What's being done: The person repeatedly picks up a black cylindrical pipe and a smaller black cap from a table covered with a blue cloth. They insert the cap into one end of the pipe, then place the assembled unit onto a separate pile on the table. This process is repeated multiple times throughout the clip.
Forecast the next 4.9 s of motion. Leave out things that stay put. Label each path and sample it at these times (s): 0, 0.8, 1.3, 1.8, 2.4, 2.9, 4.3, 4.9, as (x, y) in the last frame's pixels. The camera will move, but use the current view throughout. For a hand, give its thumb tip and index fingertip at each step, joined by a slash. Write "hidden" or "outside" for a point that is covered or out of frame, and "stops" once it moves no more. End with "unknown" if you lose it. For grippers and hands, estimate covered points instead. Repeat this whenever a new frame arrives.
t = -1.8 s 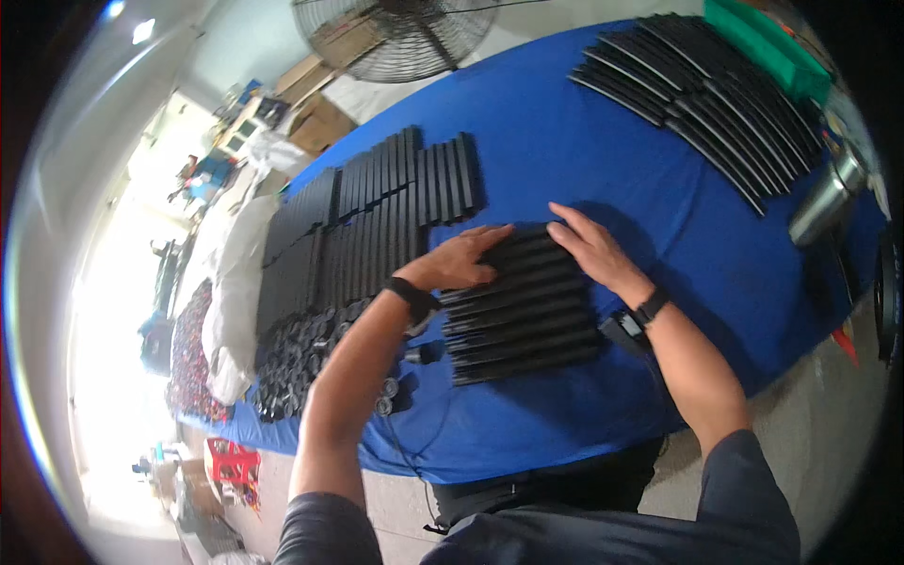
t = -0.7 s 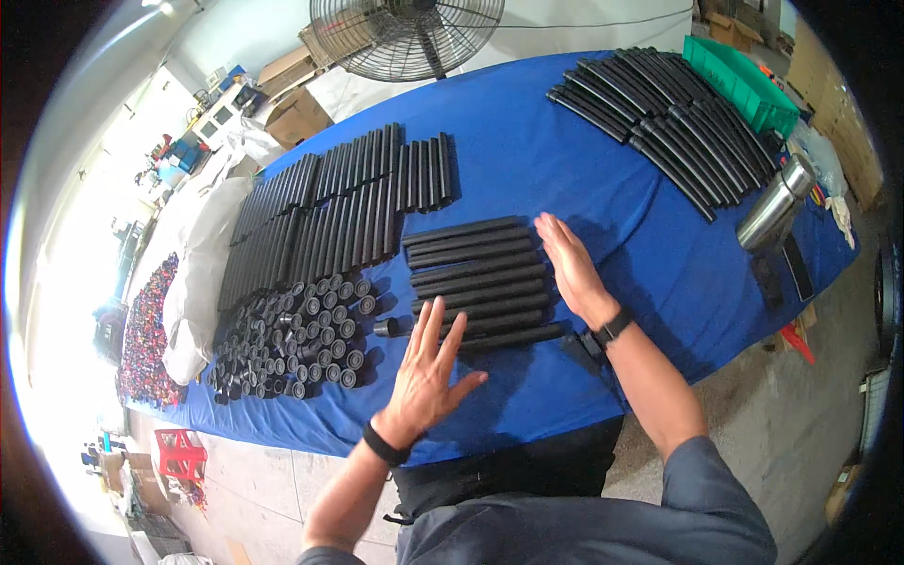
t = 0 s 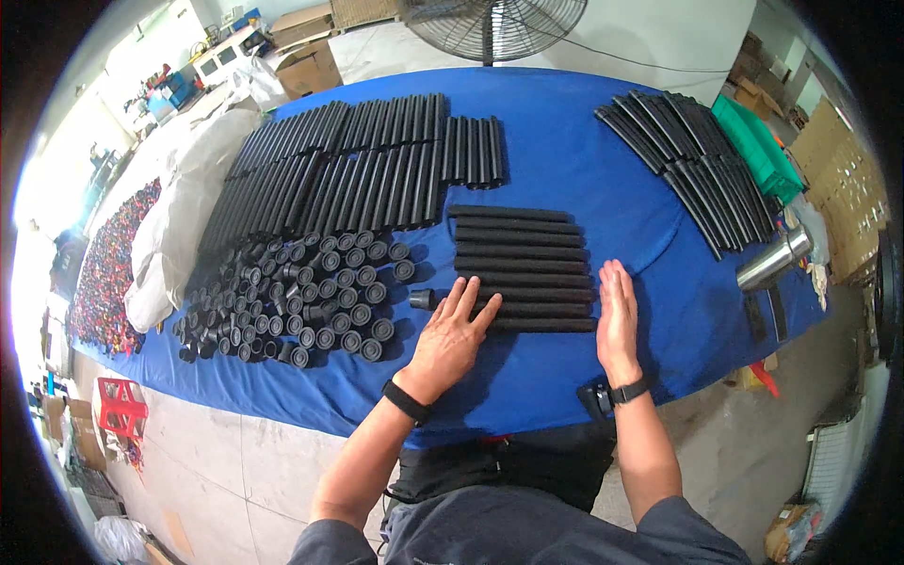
black cylindrical pipe: (527, 325) (527, 325) (499, 352) (630, 362) (582, 357) (573, 345) (606, 330) (599, 344)
small black cap: (421, 299) (423, 285) (424, 272) (544, 298) hidden hidden (548, 320) (540, 320)
left hand: (478, 335)/(497, 295) (416, 314)/(438, 279) (396, 261)/(435, 248) (537, 279)/(558, 295) (541, 334)/(579, 328) (539, 324)/(575, 320) (569, 309)/(609, 303) (558, 309)/(595, 309)
right hand: (617, 275)/(613, 260) (565, 336)/(579, 296) (522, 365)/(523, 333) (622, 382)/(632, 379) (572, 365)/(591, 346) (574, 361)/(585, 332) (592, 343)/(603, 334) (588, 361)/(607, 345)

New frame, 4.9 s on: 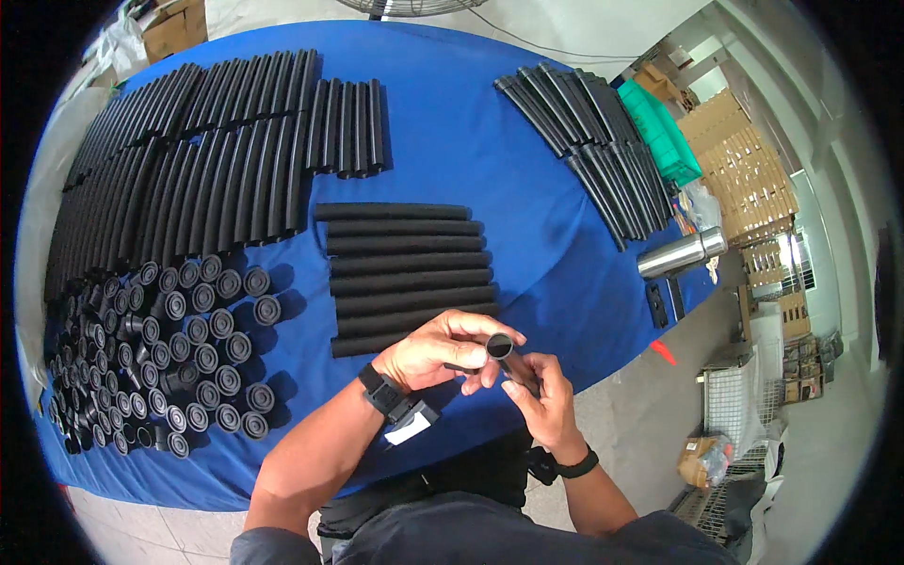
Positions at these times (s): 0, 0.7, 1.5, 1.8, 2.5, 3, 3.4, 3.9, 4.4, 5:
black cylindrical pipe: (517, 367) (561, 352) (548, 398) (547, 419) (450, 457) (442, 456) (443, 454) (515, 436) (515, 425) (510, 424)
small black cap: (459, 366) (465, 357) (467, 299) (469, 317) (404, 400) (391, 405) (396, 402) (445, 378) (483, 357) (478, 353)
left hand: (483, 354)/(520, 341) (486, 319)/(503, 362) (442, 266)/(485, 287) (440, 284)/(486, 307) (347, 378)/(413, 374) (336, 384)/(392, 386) (361, 377)/(399, 387) (519, 370)/(514, 367) (512, 369)/(504, 366) (505, 363)/(498, 359)
right hand: (506, 385)/(524, 364) (589, 344)/(574, 344) (567, 404)/(529, 396) (561, 435)/(528, 425) (468, 477)/(440, 475) (456, 475)/(441, 480) (455, 483)/(449, 465) (536, 438)/(503, 449) (533, 438)/(510, 440) (518, 440)/(505, 440)

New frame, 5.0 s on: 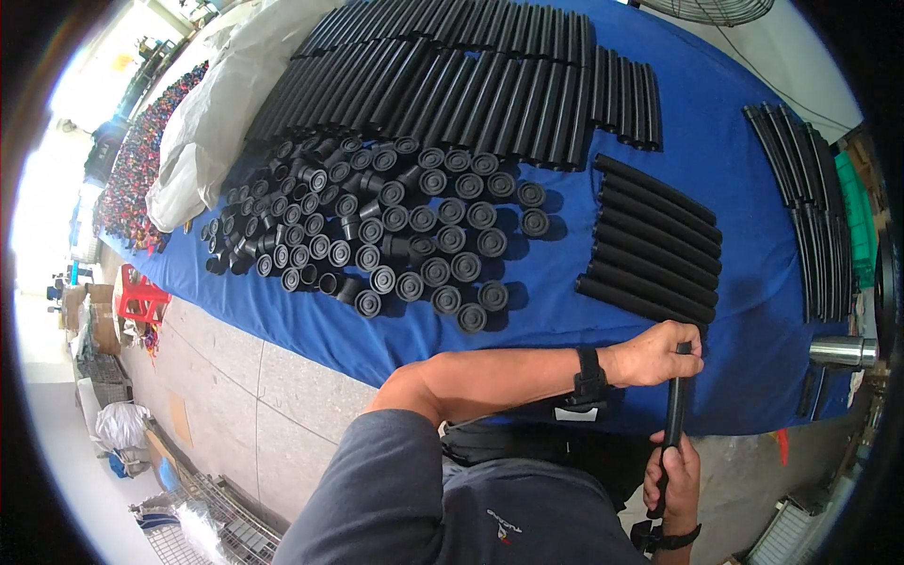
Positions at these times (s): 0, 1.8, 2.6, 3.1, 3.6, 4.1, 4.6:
black cylindrical pipe: (674, 427) (662, 408) (675, 419) (669, 419) (668, 408) stops
small black cap: (684, 349) (663, 339) (666, 334) (674, 336) stops
left hand: (702, 368)/(695, 363) (688, 349)/(675, 355) (690, 339)/(678, 354) (702, 343)/(683, 357) stops
right hand: (672, 444)/(657, 441) (646, 461)/(636, 446) (686, 463)/(657, 459) (653, 471)/(644, 459) (644, 453)/(654, 439) stops

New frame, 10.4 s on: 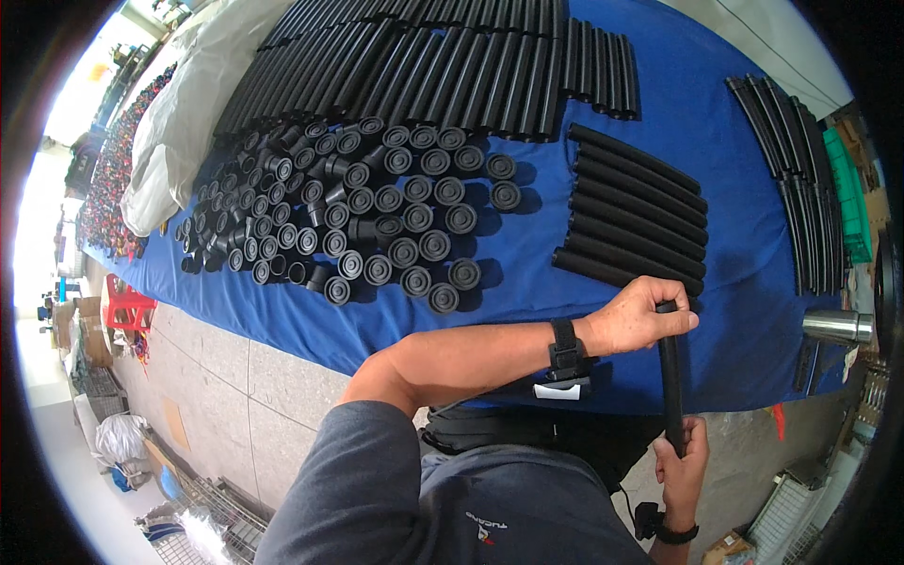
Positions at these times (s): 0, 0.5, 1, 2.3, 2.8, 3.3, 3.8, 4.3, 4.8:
black cylindrical pipe: (672, 384) (672, 384) (673, 384) (673, 385) (675, 382) (675, 393) (666, 383) (792, 298) (774, 120)
small black cap: (667, 307) (666, 306) (666, 305) (664, 305) (664, 309) (669, 322) (656, 314) (784, 220) (754, 75)
left hand: (697, 321)/(682, 329) (697, 319)/(683, 326) (696, 318)/(681, 325) (692, 311)/(676, 325) (692, 317)/(677, 326) (695, 344)/(680, 336) (678, 334)/(668, 328) (665, 362)/(676, 326) (663, 381)/(668, 361)
right hand: (663, 437)/(670, 426) (669, 434)/(671, 430) (669, 440)/(674, 433) (664, 430)/(678, 425) (668, 434)/(672, 430) (667, 443)/(674, 433) (654, 441)/(664, 425) (794, 359)/(783, 369) (780, 145)/(788, 144)

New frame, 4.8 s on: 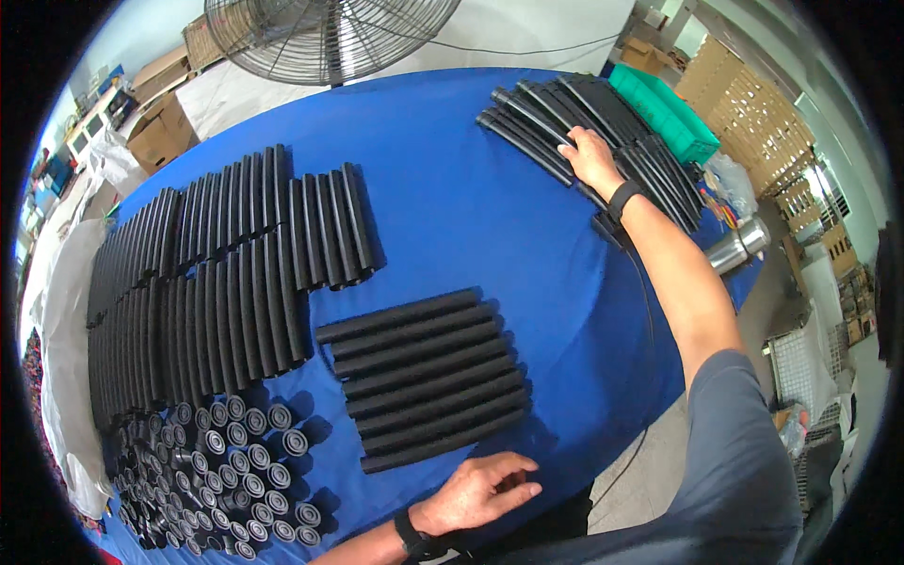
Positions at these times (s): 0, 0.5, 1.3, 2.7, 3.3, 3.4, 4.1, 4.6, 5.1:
black cylindrical pipe: (446, 442) (446, 442) (446, 442) (497, 453) (529, 470) (531, 477) (526, 480) (619, 426) (531, 463)
small black cap: (295, 442) (295, 442) (295, 442) (328, 468) (472, 488) (472, 493) (471, 499) (484, 484) (480, 497)
left hand: (536, 490)/(534, 467) (537, 493)/(539, 474) (537, 492)/(531, 482) (335, 485)/(315, 456) (502, 510)/(533, 460) (501, 521)/(537, 470) (502, 511)/(537, 470) (511, 490)/(532, 472) (517, 499)/(539, 447)
right hand: (561, 146)/(570, 136) (553, 146)/(564, 135) (573, 329)/(566, 314) (528, 467)/(534, 446) (548, 474)/(560, 448) (548, 479)/(558, 452) (545, 490)/(549, 460) (628, 428)/(634, 409) (576, 434)/(557, 441)

